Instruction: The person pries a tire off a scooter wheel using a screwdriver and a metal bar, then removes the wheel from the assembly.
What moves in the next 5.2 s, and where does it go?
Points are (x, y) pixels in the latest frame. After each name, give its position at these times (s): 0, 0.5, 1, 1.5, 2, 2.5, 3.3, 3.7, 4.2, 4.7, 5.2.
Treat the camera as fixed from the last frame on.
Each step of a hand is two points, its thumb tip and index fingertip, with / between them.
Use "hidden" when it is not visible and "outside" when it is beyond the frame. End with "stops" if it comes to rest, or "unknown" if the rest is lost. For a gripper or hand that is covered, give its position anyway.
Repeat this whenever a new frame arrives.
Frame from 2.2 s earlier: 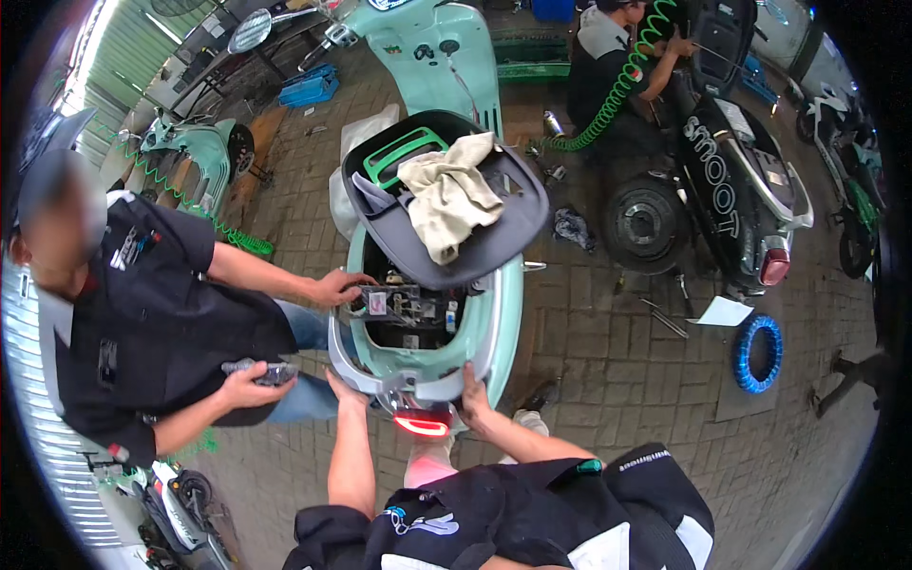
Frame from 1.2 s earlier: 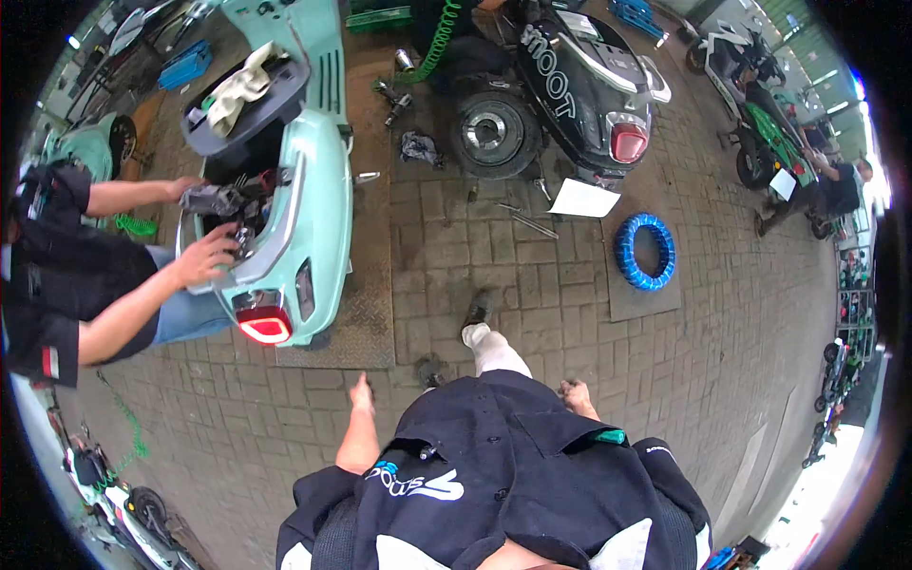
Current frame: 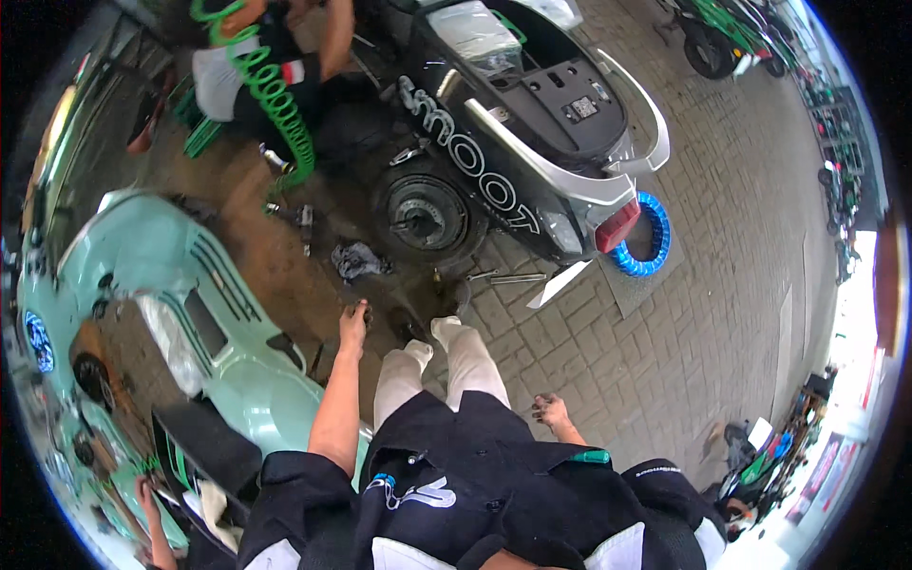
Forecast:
scooter wheel with black tire: (425, 217) (425, 217) (425, 210) (425, 213) (423, 223) (403, 239) (411, 233) (410, 232) (410, 230) (416, 222) (433, 216)
flat metal tire lever bar: (519, 279) (519, 279) (517, 275) (510, 284) (454, 253) (418, 272) (434, 237) (439, 228) (427, 234) (433, 233) (441, 199)
left hand: (363, 298)/(362, 304) (399, 173)/(379, 160) (440, 171)/(437, 150) (451, 179)/(441, 154) (440, 205)/(437, 175) (399, 226)/(415, 187) (415, 220)/(432, 191) (414, 219)/(430, 189) (413, 218)/(430, 188) (430, 199)/(438, 173) (372, 208)/(361, 207)
right hand: (538, 392)/(536, 393) (521, 299)/(516, 298) (503, 281)/(510, 290) (514, 292)/(515, 293) (481, 285)/(484, 269) (445, 293)/(446, 277) (457, 251)/(462, 240) (464, 240)/(465, 230) (449, 254)/(455, 239) (445, 244)/(452, 237) (457, 210)/(464, 204)

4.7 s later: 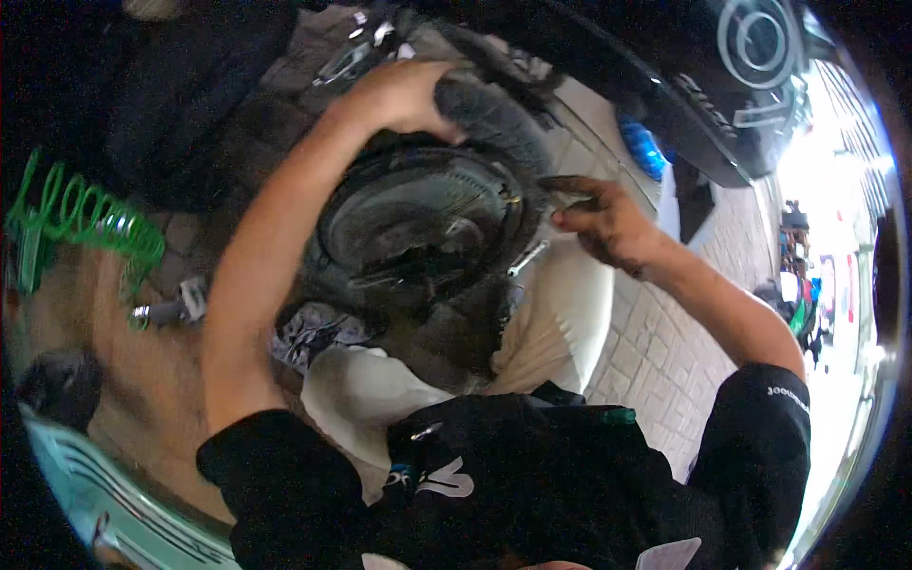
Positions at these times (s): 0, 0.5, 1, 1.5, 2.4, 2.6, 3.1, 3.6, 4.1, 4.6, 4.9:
scooter wheel with black tire: (420, 205) (407, 193) (408, 185) (400, 211) (402, 194) (410, 196) (403, 203) (395, 190) (400, 205) (400, 194) (402, 207)
flat metal tire lever bar: (553, 197) (503, 126) (500, 119) (504, 139) (500, 119) (506, 124) (511, 137) (506, 124) (502, 133) (516, 139) (516, 155)
left hand: (455, 131)/(449, 70) (300, 224)/(279, 233) (302, 223)/(280, 237) (297, 251)/(269, 264) (297, 242)/(284, 260) (303, 238)/(291, 251) (299, 251)/(283, 269) (303, 224)/(282, 237) (303, 237)/(282, 252) (304, 200)/(275, 210) (306, 211)/(272, 221)
right hand: (558, 221)/(548, 200) (528, 137)/(519, 128) (538, 135)/(529, 133) (508, 153)/(498, 137) (511, 118)/(514, 125) (515, 126)/(515, 129) (522, 146)/(515, 135) (526, 131)/(514, 124) (516, 144)/(505, 135) (526, 149)/(519, 141) (525, 167)/(519, 141)

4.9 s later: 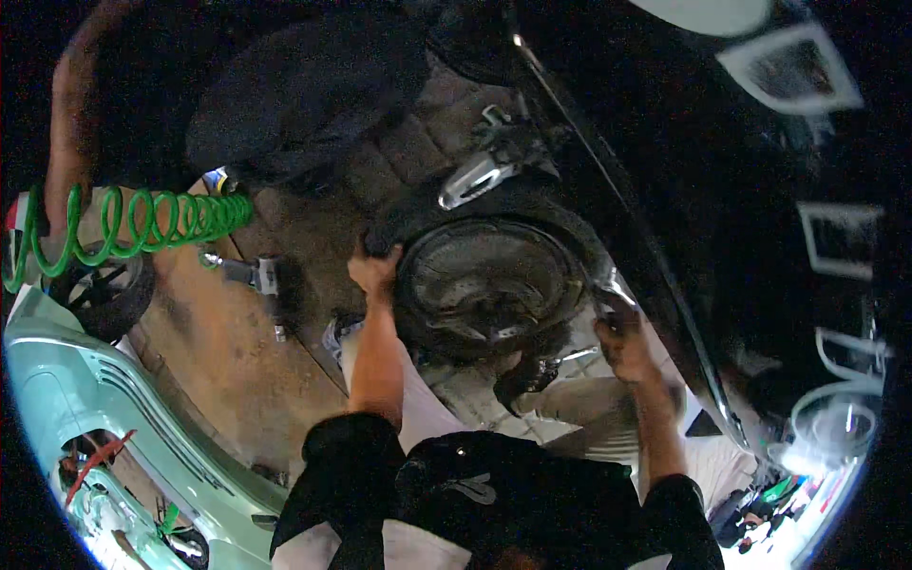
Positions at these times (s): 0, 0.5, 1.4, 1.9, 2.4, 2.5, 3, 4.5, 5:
scooter wheel with black tire: (487, 274) (487, 236) (493, 246) (475, 251) (477, 244) (476, 241) (485, 254) (494, 273) (494, 273)
flat metal tire lever bar: (601, 302) (610, 275) (613, 292) (593, 284) (552, 280) (563, 280) (550, 276) (494, 267) (479, 229)
left hand: (399, 241)/(365, 232) (383, 299)/(381, 301) (396, 307)/(391, 312) (403, 317)/(392, 323) (404, 306)/(398, 317) (397, 298)/(386, 308) (432, 176)/(389, 159) (410, 263)/(404, 252) (403, 220)/(374, 202)
right hand: (602, 319)/(612, 290) (610, 282)/(610, 278) (612, 306)/(609, 294) (586, 308)/(596, 283) (539, 313)/(555, 287) (546, 302)/(563, 274) (501, 307)/(537, 269) (514, 254)/(522, 254) (518, 262)/(521, 264)

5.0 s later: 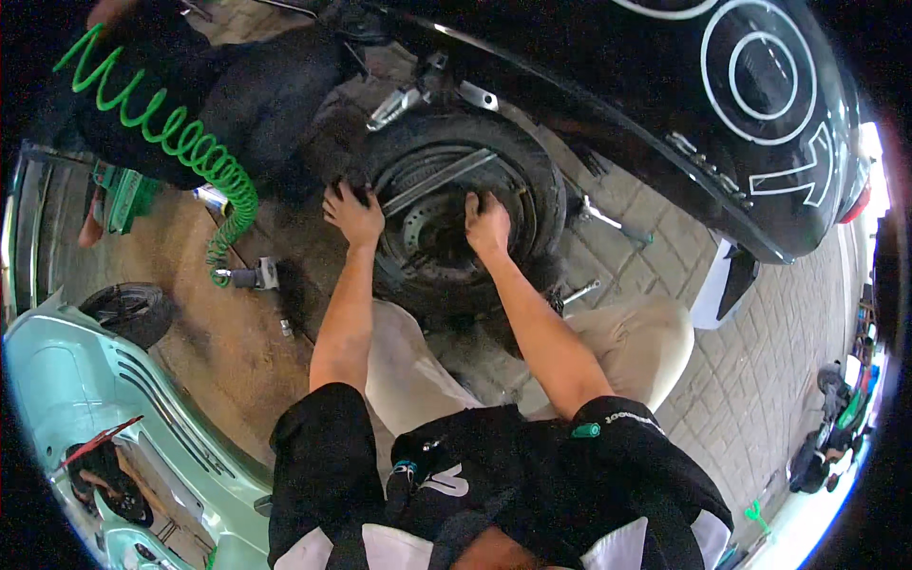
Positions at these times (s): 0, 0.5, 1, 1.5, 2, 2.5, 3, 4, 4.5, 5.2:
flat metal tire lever bar: (435, 182) (440, 184) (452, 177) (461, 172) (458, 174) (462, 175) (462, 170) (457, 174) (450, 174) (456, 170)
yellow and black handled screwdriver: hidden hidden hidden (501, 319) (633, 260) (624, 228) (594, 220) (584, 211) (537, 236) (534, 272)
left hand: (367, 189)/(341, 180) (368, 205)/(338, 192) (441, 219)/(406, 202) (443, 213)/(408, 197) (440, 203)/(407, 194) (430, 199)/(410, 199) (426, 195)/(407, 193) (426, 193)/(404, 191) stops
right hand: (471, 193)/(480, 200) (487, 233)/(503, 228) (460, 352)/(451, 336) (515, 326)/(507, 315) (646, 285)/(651, 280) (632, 245)/(636, 229) (617, 233)/(619, 235) (610, 213)/(596, 208) (541, 255)/(541, 232) (526, 301)/(546, 272)

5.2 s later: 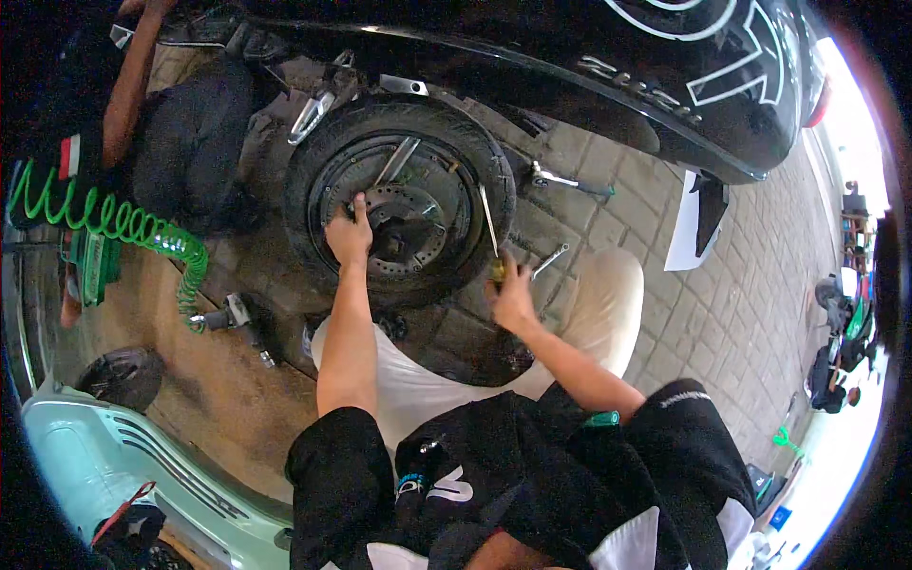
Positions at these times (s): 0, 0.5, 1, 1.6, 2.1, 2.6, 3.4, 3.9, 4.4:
flat metal tire lever bar: (393, 165) (399, 158) (403, 155) (435, 145) (402, 159) (398, 160) (404, 150) stops
yellow and black handled screwdriver: (494, 249) (545, 199) (542, 198) (463, 238) (542, 234) (550, 214) (547, 199) (505, 229) (537, 208)
right hand: (493, 281)/(506, 247) (565, 201)/(558, 198) (551, 200)/(544, 195) (427, 268)/(441, 258) (559, 258)/(556, 243) (571, 221)/(567, 211) (572, 205)/(567, 195) (513, 256)/(525, 224) (546, 206)/(532, 212)

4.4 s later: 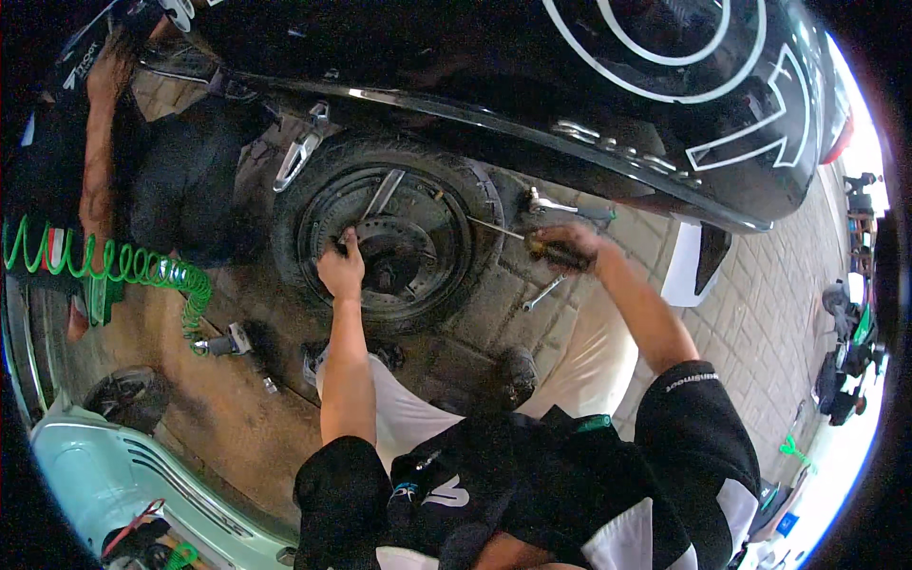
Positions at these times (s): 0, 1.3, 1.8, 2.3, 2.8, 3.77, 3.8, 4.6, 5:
yellow and black handled screwdriver: (527, 241) (432, 292) (496, 281) (527, 267) (540, 277) (504, 269) (502, 271) (457, 290) (438, 267)
left hand: (353, 228)/(334, 237) (346, 226)/(333, 239) (349, 225)/(325, 234) (283, 211)/(256, 212) (264, 181)/(265, 172) (274, 173)/(266, 173) (275, 172)/(268, 170) (276, 162)/(270, 164) (264, 164)/(263, 167)
right hand: (535, 239)/(523, 245) (437, 312)/(447, 280) (508, 310)/(512, 285) (552, 278)/(540, 258) (547, 301)/(546, 275) (518, 273)/(508, 268) (511, 275)/(504, 271) (460, 283)/(460, 281) (426, 283)/(437, 274)

